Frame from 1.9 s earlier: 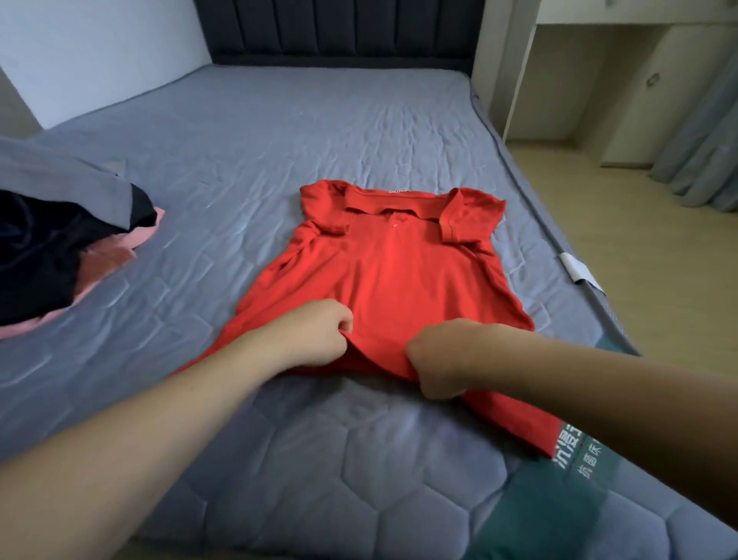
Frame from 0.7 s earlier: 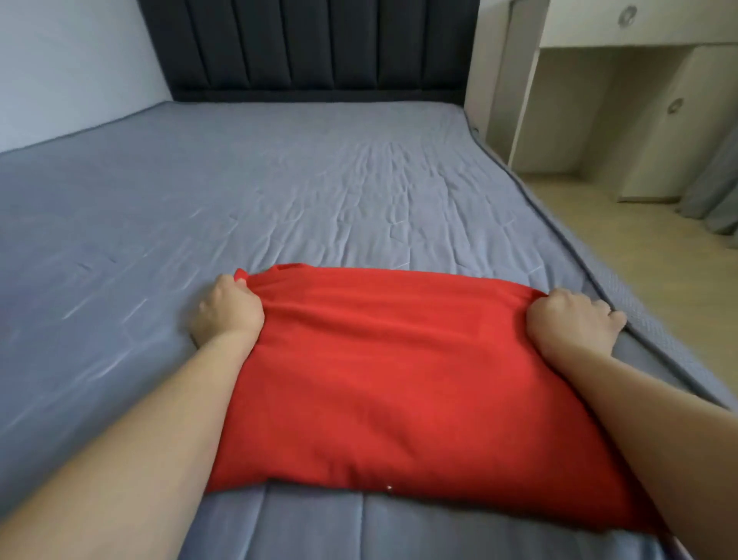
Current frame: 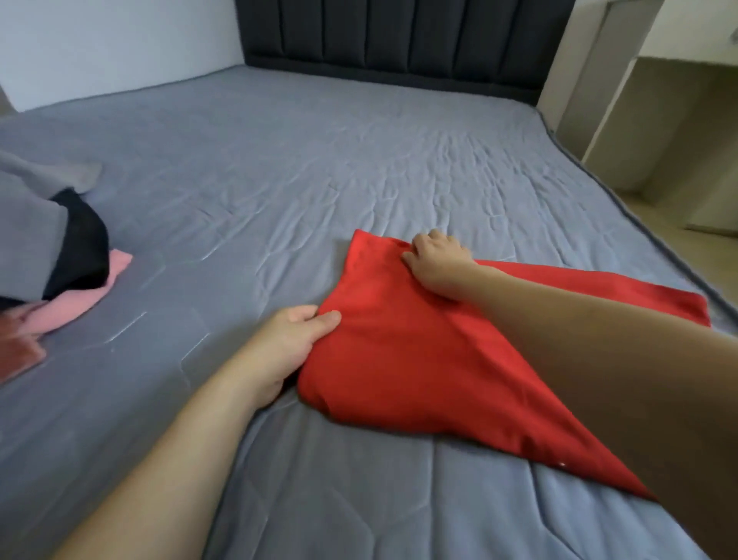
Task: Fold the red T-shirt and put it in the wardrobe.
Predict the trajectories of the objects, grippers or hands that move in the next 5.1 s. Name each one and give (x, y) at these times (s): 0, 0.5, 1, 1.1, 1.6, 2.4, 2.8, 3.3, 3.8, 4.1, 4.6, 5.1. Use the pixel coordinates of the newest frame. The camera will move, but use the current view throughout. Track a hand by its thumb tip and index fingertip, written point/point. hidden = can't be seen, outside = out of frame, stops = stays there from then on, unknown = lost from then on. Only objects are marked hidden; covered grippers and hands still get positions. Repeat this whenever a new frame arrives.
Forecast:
red T-shirt: (444, 352) (449, 361) outside outside (538, 509) (369, 473) (375, 478) (399, 473) (357, 476) outside hidden hidden
left hand: (340, 321)/(349, 330) (378, 373)/(378, 369) outside unknown
right hand: (402, 252)/(417, 250) (376, 235)/(400, 245) outside outside outside (372, 310)/(377, 324) (370, 300)/(395, 303) (365, 307)/(405, 312) (368, 296)/(394, 326) outside unknown

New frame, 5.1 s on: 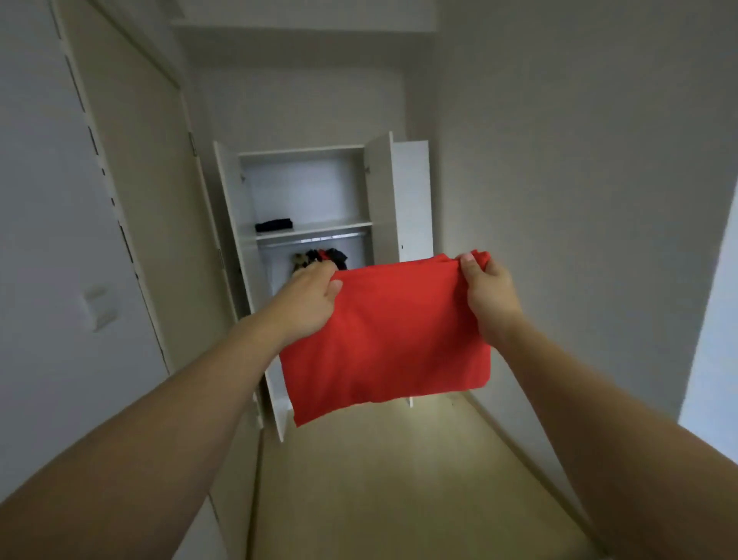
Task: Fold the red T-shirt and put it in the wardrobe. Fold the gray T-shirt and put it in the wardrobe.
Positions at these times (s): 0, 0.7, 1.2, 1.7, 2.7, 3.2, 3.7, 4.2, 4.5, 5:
red T-shirt: (390, 333) (317, 238) (319, 226) (319, 217) (313, 226) (311, 225) (311, 221) (311, 221) (311, 221) hidden
left hand: (338, 279)/(333, 288) (294, 215)/(291, 219) (300, 208)/(298, 212) (306, 203)/(304, 205) (308, 224)/(303, 223) (307, 224)/(300, 223) (307, 215)/(301, 217) (334, 210)/(333, 206) (359, 209)/(360, 201) (413, 225)/(421, 214)
right hand: (466, 256)/(454, 262) (352, 200)/(347, 204) (339, 196)/(338, 202) (336, 194)/(338, 197) (317, 221)/(320, 219) (314, 221)/(318, 219) (321, 211)/(323, 209) (352, 207)/(357, 202) (367, 206)/(373, 200) (421, 236)/(432, 228)

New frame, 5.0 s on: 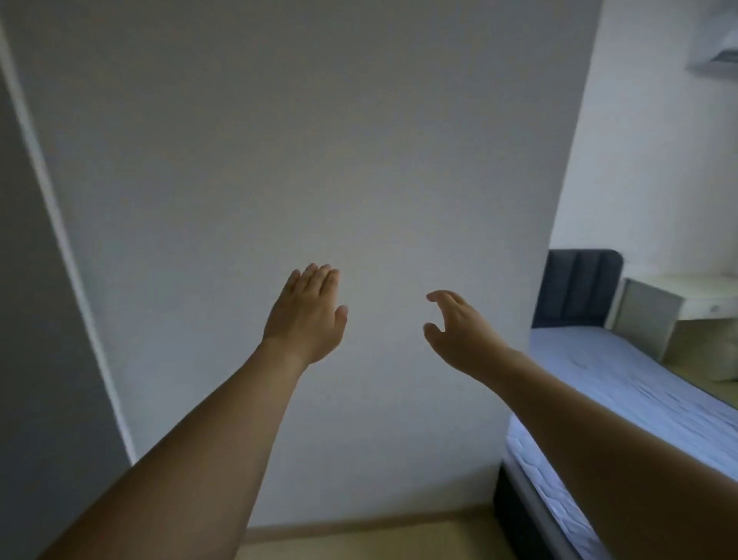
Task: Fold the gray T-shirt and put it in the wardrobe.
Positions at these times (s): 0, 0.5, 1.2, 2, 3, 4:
left hand: (344, 300)/(333, 265) (659, 365)/(640, 332) outside outside outside outside
right hand: (426, 322)/(429, 294) outside outside outside outside outside

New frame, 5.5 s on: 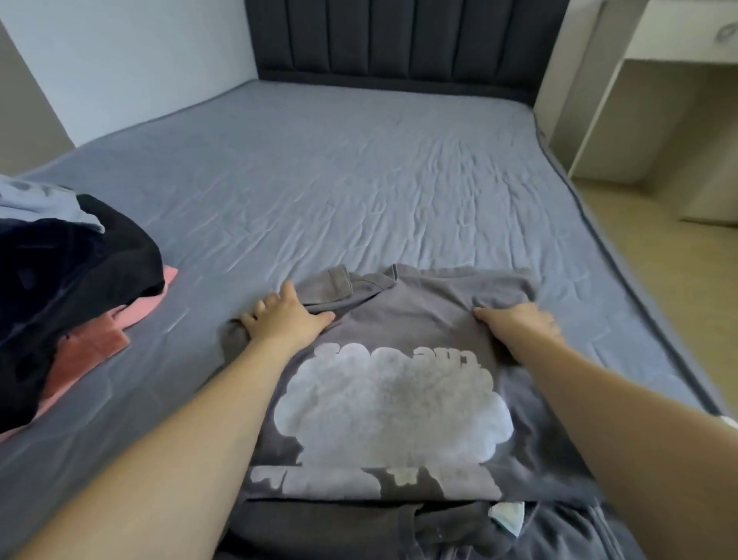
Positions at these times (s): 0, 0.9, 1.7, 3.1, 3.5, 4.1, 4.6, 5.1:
gray printed T-shirt: (392, 410) (385, 327) (409, 344) (402, 371) (385, 364) (375, 384) (406, 392) (403, 364)
left hand: (330, 312)/(287, 289) (334, 257)/(316, 242) (410, 493)/(424, 478) (200, 457)/(197, 477) (90, 420)/(110, 420) (179, 490)/(204, 418) outside/(338, 557) (279, 452)/(255, 489)
right hand: (477, 307)/(533, 314) (437, 255)/(458, 243) (599, 427)/(645, 423) (277, 468)/(293, 417) (291, 402)/(307, 357) (328, 500)/(320, 425) outside/(495, 529) (541, 454)/(550, 480)

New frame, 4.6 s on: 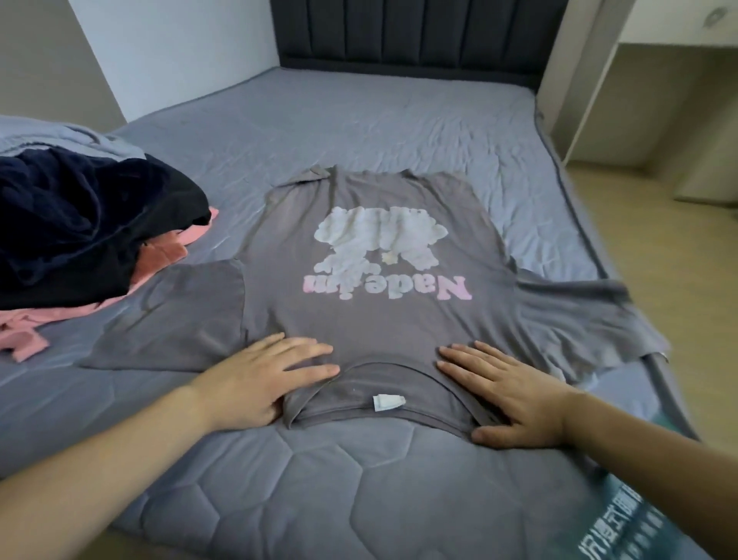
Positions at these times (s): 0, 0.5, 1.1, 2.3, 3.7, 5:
gray printed T-shirt: (383, 263) (385, 257) (382, 257) (380, 257) (362, 252) (385, 252)
left hand: (274, 392)/(335, 368) (297, 318)/(280, 335) (241, 344)/(243, 336) (295, 312)/(280, 315) (163, 250)/(164, 242) (388, 286)/(376, 262)
right hand: (467, 431)/(440, 355) (482, 322)/(488, 341) (475, 325)/(490, 333) (472, 304)/(472, 296) (278, 326)/(308, 279) (515, 318)/(538, 294)

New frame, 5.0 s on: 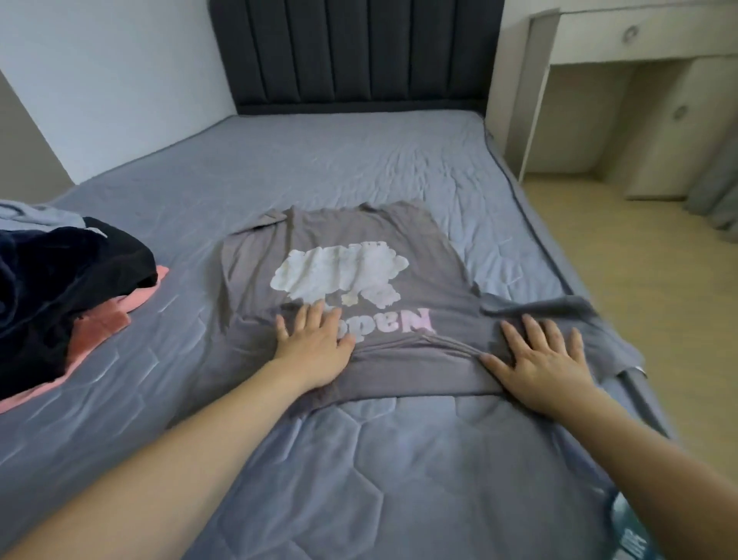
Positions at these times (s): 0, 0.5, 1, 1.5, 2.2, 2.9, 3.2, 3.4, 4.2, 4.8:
gray printed T-shirt: (344, 294) (368, 296) (387, 276) (347, 296) (333, 293) (354, 311) (360, 319) (360, 322) (341, 285) (349, 326)
left hand: (350, 330)/(337, 305) (492, 337)/(479, 294) (462, 281)/(470, 280) (409, 308)/(399, 315) (377, 290)/(375, 294) (296, 235)/(280, 223) (271, 224)/(257, 207) (266, 229)/(247, 217) (233, 211)/(224, 204) (168, 366)/(168, 355)
right hand: (486, 349)/(507, 318) (589, 332)/(597, 335) (547, 284)/(528, 276) (450, 348)/(470, 318) (440, 297)/(446, 283) (389, 232)/(405, 219) (404, 208)/(424, 198) (410, 210)/(423, 190) (441, 190)/(437, 189) (533, 351)/(530, 351)

